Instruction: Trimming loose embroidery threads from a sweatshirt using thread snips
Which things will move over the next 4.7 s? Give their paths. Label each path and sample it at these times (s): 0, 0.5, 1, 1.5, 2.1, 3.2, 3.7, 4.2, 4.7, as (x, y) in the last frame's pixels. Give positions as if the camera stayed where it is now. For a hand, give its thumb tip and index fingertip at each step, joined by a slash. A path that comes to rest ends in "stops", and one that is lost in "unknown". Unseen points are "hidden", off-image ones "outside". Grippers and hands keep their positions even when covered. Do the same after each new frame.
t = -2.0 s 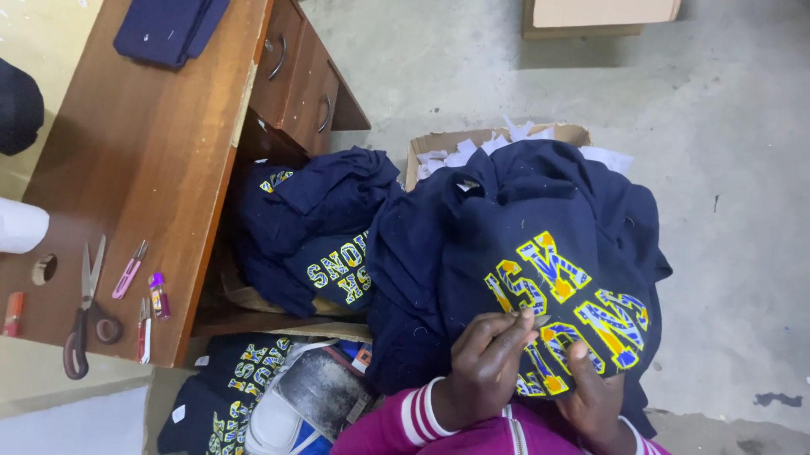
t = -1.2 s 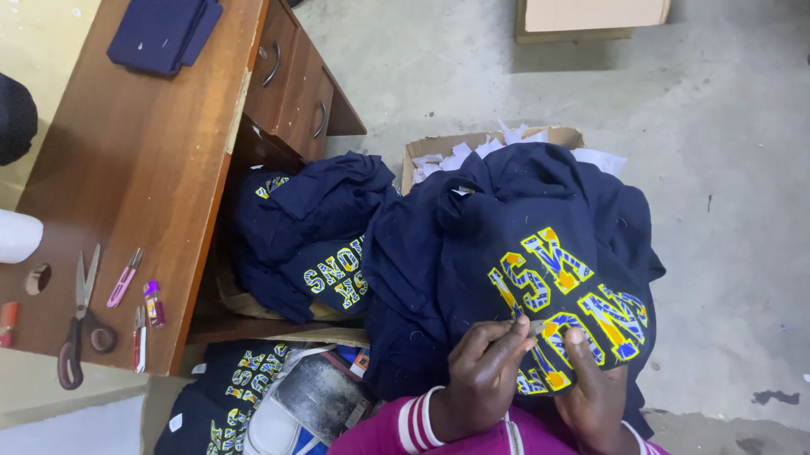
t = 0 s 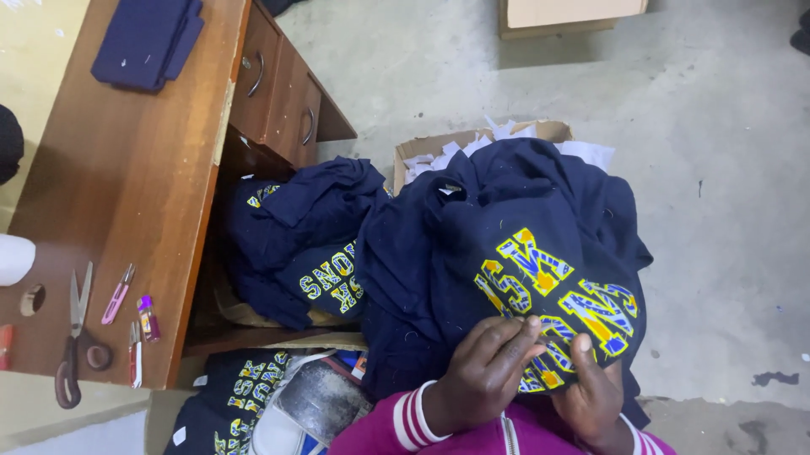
navy sweatshirt with embroidered letters: (525, 259) (521, 262) (523, 260) (530, 251) (526, 251) (530, 250) (541, 246) stops
left hand: (540, 344)/(538, 321) (533, 338)/(527, 316) (521, 331)/(525, 312) (526, 349)/(525, 322) (524, 343)/(519, 321) (521, 341)/(522, 322) (535, 351)/(535, 331) (536, 355)/(540, 337) (535, 355)/(544, 339)
right hand: (587, 333)/(582, 297) (563, 344)/(571, 316) (587, 330)/(571, 302) (585, 310)/(562, 300) (584, 311)/(561, 287) (598, 307)/(571, 286) (619, 301)/(601, 283) (623, 300)/(604, 287) (608, 292)/(571, 291)

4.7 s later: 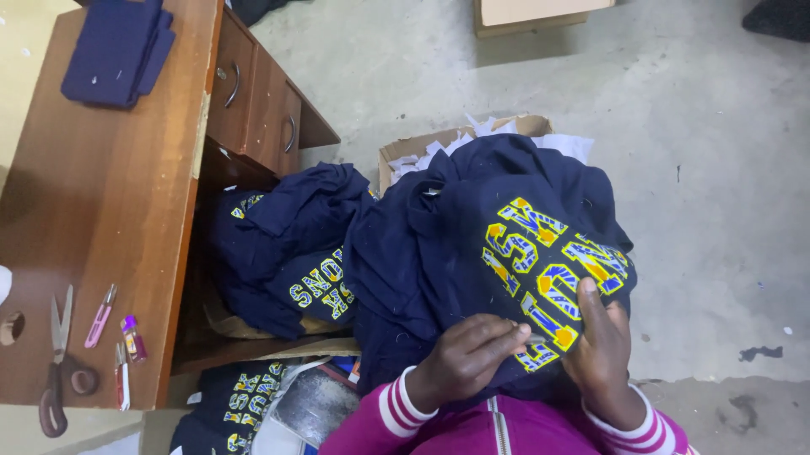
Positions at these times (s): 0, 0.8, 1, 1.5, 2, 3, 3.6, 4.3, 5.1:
navy sweatshirt with embroidered letters: (519, 240) (498, 239) (512, 223) (510, 227) (511, 229) (510, 230) (508, 229) (512, 227) (516, 228)
small metal thread snips: (526, 337) (469, 308) (508, 345) (522, 336) (524, 340) (525, 342) (488, 318) (493, 319) (500, 326)
left hand: (519, 347)/(526, 330) (473, 324)/(465, 301) (502, 355)/(499, 334) (519, 350)/(523, 332) (515, 353)/(527, 336) (523, 351)/(527, 335) (485, 326)/(481, 304) (489, 321)/(485, 309) (495, 328)/(495, 317)
right hand: (587, 280)/(553, 282) (505, 345)/(519, 353) (553, 306)/(526, 299) (550, 307)/(519, 318) (552, 309)/(532, 336) (559, 311)/(547, 347) (551, 323)/(534, 298) (566, 314)/(550, 285) (578, 308)/(555, 274)

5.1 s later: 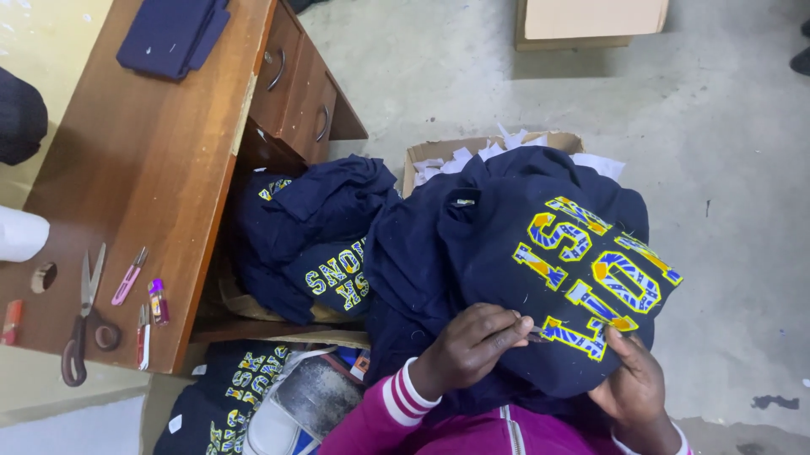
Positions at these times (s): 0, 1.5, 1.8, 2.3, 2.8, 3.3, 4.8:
navy sweatshirt with embroidered letters: (552, 240) (526, 271) (537, 275) (536, 277) (538, 282) (541, 281) (535, 284)
small metal thread snips: (532, 334) (506, 251) (544, 364) (516, 320) (555, 330) (556, 328) (566, 334)
left hand: (525, 336)/(529, 323) (507, 270)/(510, 232) (540, 368)/(564, 366) (535, 336)/(527, 291) (549, 334)/(564, 305) (557, 338)/(553, 302) (555, 348)/(558, 328)
right hand: (608, 327)/(586, 291) (511, 402)/(497, 361) (611, 317)/(562, 302) (585, 354)/(601, 322) (590, 334)/(592, 290) (609, 333)/(611, 295) (593, 342)/(597, 306)

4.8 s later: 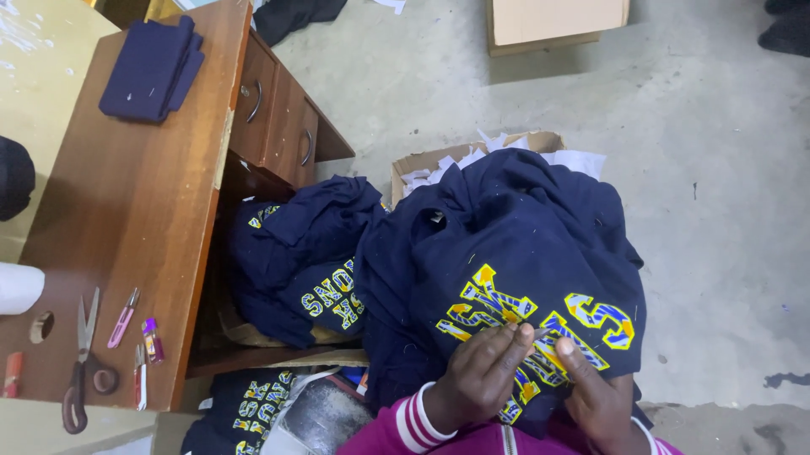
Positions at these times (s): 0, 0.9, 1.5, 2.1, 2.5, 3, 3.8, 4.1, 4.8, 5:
small metal thread snips: (534, 335) (536, 340) (534, 334) (534, 334) (540, 330) (542, 329) (557, 340) (561, 340) (562, 345) (564, 349)
left hand: (527, 349)/(524, 330) (533, 348)/(528, 324) (536, 346)/(528, 319) (529, 343)/(526, 314) (533, 340)/(526, 317) (533, 337)/(528, 317) (544, 345)/(545, 325) (548, 348)/(548, 326) (548, 352)/(556, 331) (548, 352)/(557, 335)
right hand: (562, 340)/(565, 304) (556, 349)/(554, 327) (553, 347)/(550, 327) (577, 339)/(579, 298) (572, 345)/(574, 303) (573, 345)/(571, 306) (610, 332)/(569, 318) (611, 333)/(582, 306) (610, 335)/(579, 305) (608, 335)/(573, 311)

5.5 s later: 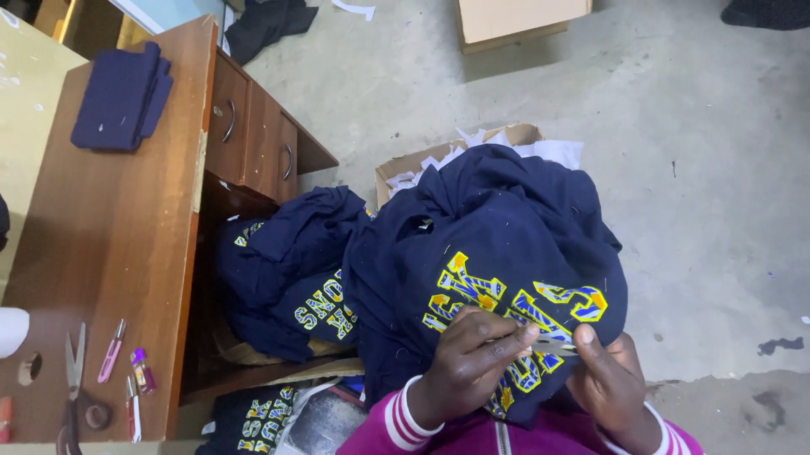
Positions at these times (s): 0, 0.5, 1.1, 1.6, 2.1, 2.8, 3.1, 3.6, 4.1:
navy sweatshirt with embroidered letters: (485, 277) (485, 274) (484, 272) (485, 273) (487, 268) (488, 272) (487, 272) (486, 274) (483, 256)
small metal thread snips: (543, 343) (547, 343) (531, 337) (536, 336) (523, 349) (534, 349) (535, 348) (534, 349) (522, 312)
left hand: (525, 342)/(533, 329) (522, 340)/(538, 329) (517, 334)/(524, 320) (516, 331)/(528, 318) (507, 347)/(515, 333) (504, 341)/(528, 339) (511, 340)/(532, 338) (508, 339)/(533, 340) (507, 313)/(513, 292)
right hand: (579, 326)/(552, 322) (590, 322)/(564, 286) (579, 321)/(556, 280) (577, 321)/(548, 283) (579, 315)/(553, 290) (583, 310)/(555, 320) (583, 309)/(552, 306) (577, 310)/(539, 288) (599, 332)/(569, 302)

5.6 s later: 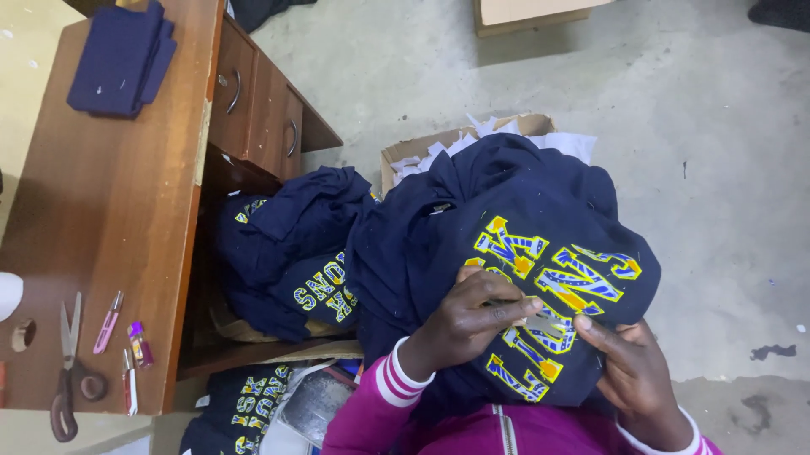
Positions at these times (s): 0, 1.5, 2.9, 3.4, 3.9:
right hand: (576, 319)/(562, 278) (590, 311)/(571, 284) (596, 339)/(607, 307) (587, 347)/(604, 314) (592, 343)/(611, 310)

